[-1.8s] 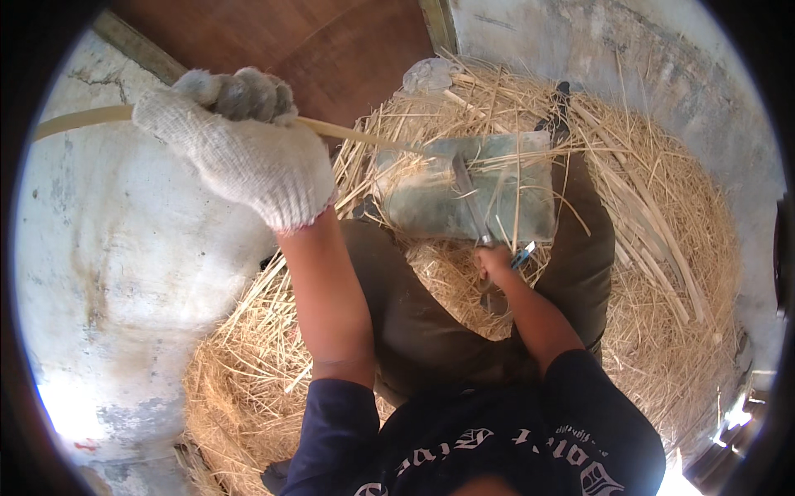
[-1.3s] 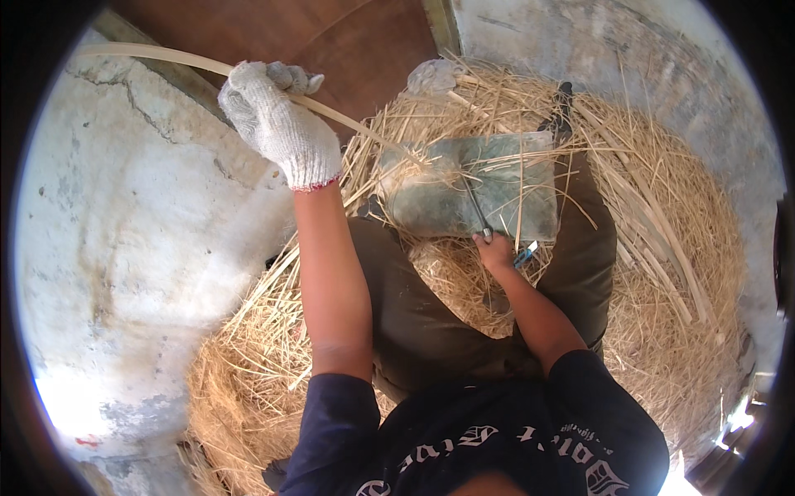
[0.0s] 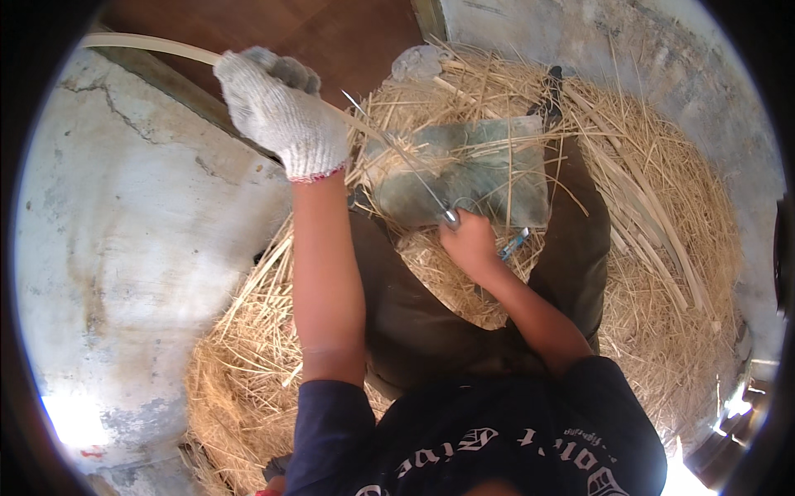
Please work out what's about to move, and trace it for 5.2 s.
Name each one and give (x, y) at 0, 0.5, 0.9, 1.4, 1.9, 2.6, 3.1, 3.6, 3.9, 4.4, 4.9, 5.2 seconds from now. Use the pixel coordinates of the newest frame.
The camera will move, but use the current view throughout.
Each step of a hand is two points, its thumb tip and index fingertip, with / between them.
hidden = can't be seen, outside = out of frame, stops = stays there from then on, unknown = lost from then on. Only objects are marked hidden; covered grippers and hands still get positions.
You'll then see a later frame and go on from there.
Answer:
long thin bamboo strip: (221, 61) (217, 62) (324, 100) (318, 101) (239, 174) (298, 130) (256, 82) (316, 68) (318, 67) (334, 65) (341, 59) (364, 56)
machete with wooden handle: (416, 174) (435, 187) (445, 195) (448, 194) (445, 200) (448, 198) (445, 194) (453, 199) stops
left hand: (229, 57)/(270, 59) (228, 56)/(263, 57) (250, 47)/(276, 45) (239, 50)/(262, 55) (77, 257)/(136, 208) (201, 111)/(249, 103) (279, 78)/(302, 76) (342, 73)/(355, 79) (349, 69)/(356, 75) (352, 64)/(360, 69) (370, 63)/(373, 71) (407, 92)/(393, 97)
right hand: (447, 226)/(455, 225) (450, 231)/(458, 229) (455, 238)/(464, 236) (461, 236)/(468, 234) (462, 235)/(469, 231) (456, 240)/(463, 251) (461, 240)/(465, 244) (472, 244)/(475, 250) stops

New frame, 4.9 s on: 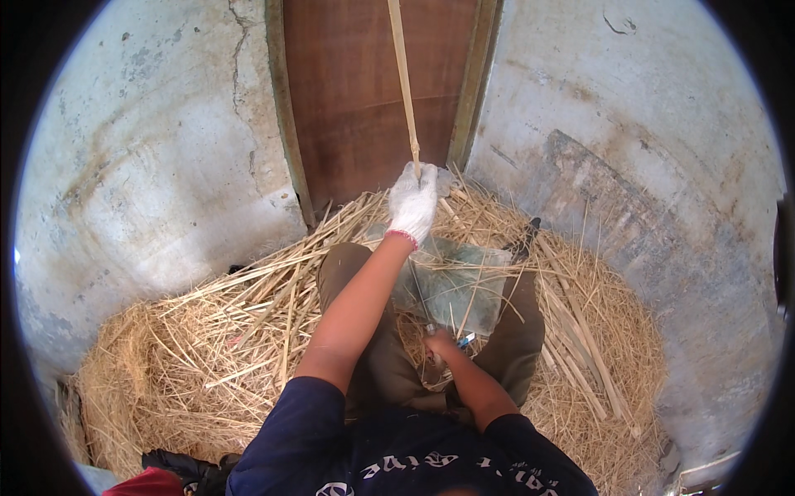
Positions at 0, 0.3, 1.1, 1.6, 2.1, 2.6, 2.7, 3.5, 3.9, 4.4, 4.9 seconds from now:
long thin bamboo strip: (415, 155) (421, 159) (317, 216) (402, 138) (428, 194) (399, 165) (403, 166) (398, 152) (416, 145) (422, 150) (423, 146)
left hand: (432, 167)/(427, 173) (436, 197)/(423, 196) (440, 171)/(444, 191) (410, 189)/(393, 205) (413, 182)/(380, 192) (389, 154)/(392, 145) (396, 151)/(392, 139) (418, 164)/(407, 163) (426, 166)/(429, 161) (431, 165)/(421, 143) (430, 167)/(433, 158)

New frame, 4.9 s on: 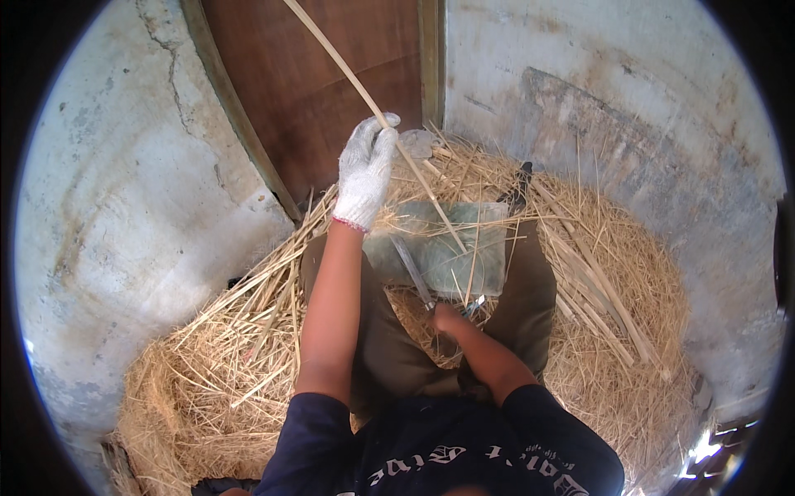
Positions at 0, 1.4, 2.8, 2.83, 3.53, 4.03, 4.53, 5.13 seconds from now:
long thin bamboo strip: (378, 114) (368, 123) (345, 130) (342, 132) (307, 95) (308, 82) (336, 84) (339, 90)
machete with wooden handle: (415, 273) (420, 279) (550, 248) (550, 248) (522, 245) (487, 185) (432, 216) (470, 208)
left hand: (389, 134)/(392, 124) (391, 126)/(402, 124) (384, 105)/(361, 74) (381, 102)/(358, 69) (257, 45)/(252, 43) (274, 49)/(274, 40) (311, 47)/(298, 34) (310, 45)/(297, 35)
right hand: (427, 321)/(435, 322) (428, 314)/(435, 320) (567, 299)/(580, 299) (567, 299)/(580, 299) (557, 297)/(573, 294) (496, 257)/(484, 287) (469, 292)/(449, 333) (483, 302)/(453, 335)

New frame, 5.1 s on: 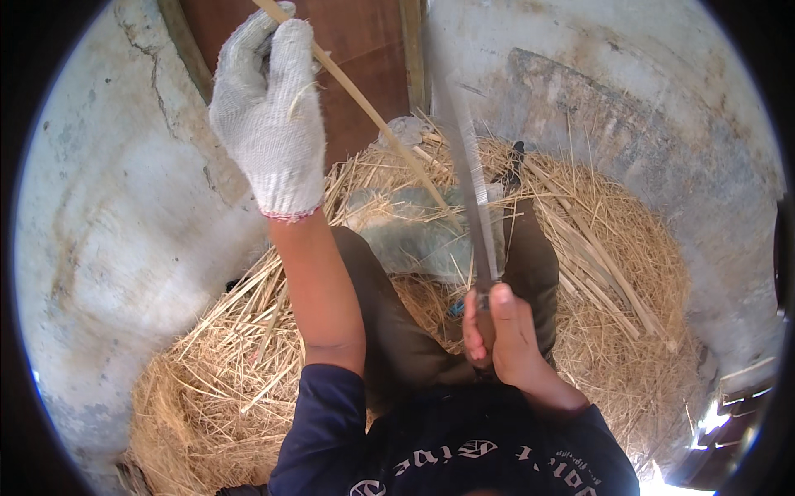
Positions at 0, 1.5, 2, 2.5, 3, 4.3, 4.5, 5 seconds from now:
long thin bamboo strip: (335, 72) (372, 100) (396, 133) (405, 145) (414, 160) (445, 153) (465, 156) (469, 146)
machete with wooden handle: (473, 186) (472, 213) (492, 213) (491, 217) (546, 223) (682, 160) (675, 154) (680, 149)
left hand: (305, 27)/(289, 19) outside (355, 1)/outside (347, 4)/outside (353, 18)/(349, 12) (568, 243)/(556, 215) (576, 251)/(563, 218) (545, 213)/(536, 199)
right hand: (494, 280)/(465, 316) (538, 282)/(498, 341) (546, 280)/(507, 339) (480, 316)/(503, 340) (479, 334)/(517, 331) (549, 238)/(601, 236) stops

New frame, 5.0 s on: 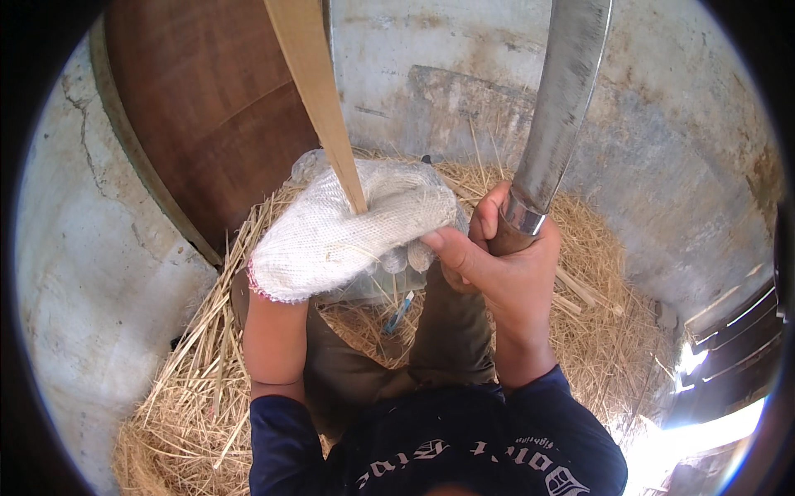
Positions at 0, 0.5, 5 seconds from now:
long thin bamboo strip: (345, 171) (363, 166) hidden
machete with wooden handle: (555, 124) (550, 114) (393, 236)
left hand: (423, 218)/(420, 207) (447, 211)/(438, 217) unknown
right hand: (433, 238)/(484, 225) (435, 224)/(481, 234) (434, 306)/(421, 315)

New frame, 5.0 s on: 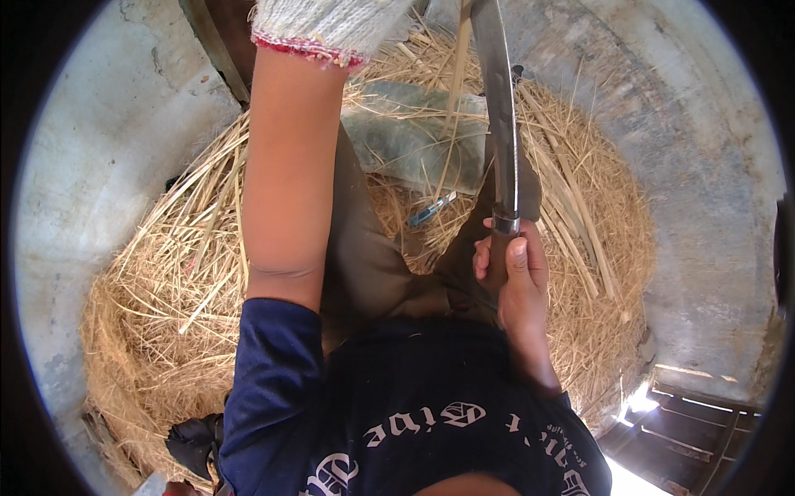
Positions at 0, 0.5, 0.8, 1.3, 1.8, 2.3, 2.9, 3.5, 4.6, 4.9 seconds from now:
long thin bamboo strip: hidden (465, 18) (469, 12) (475, 4) (463, 13) outside outside outside outside outside
machete with wooden handle: (503, 130) (507, 130) (514, 117) (497, 101) (513, 95) (504, 97) (494, 68) (538, 72) (507, 101) (511, 82)
right hand: (520, 235)/(492, 234) (533, 256)/(492, 260) (522, 243)/(492, 259) (515, 207)/(488, 240) (540, 209)/(502, 241) (538, 214)/(506, 250) (529, 219)/(498, 247) (573, 217)/(525, 248) (541, 199)/(513, 236) (556, 204)/(527, 246)

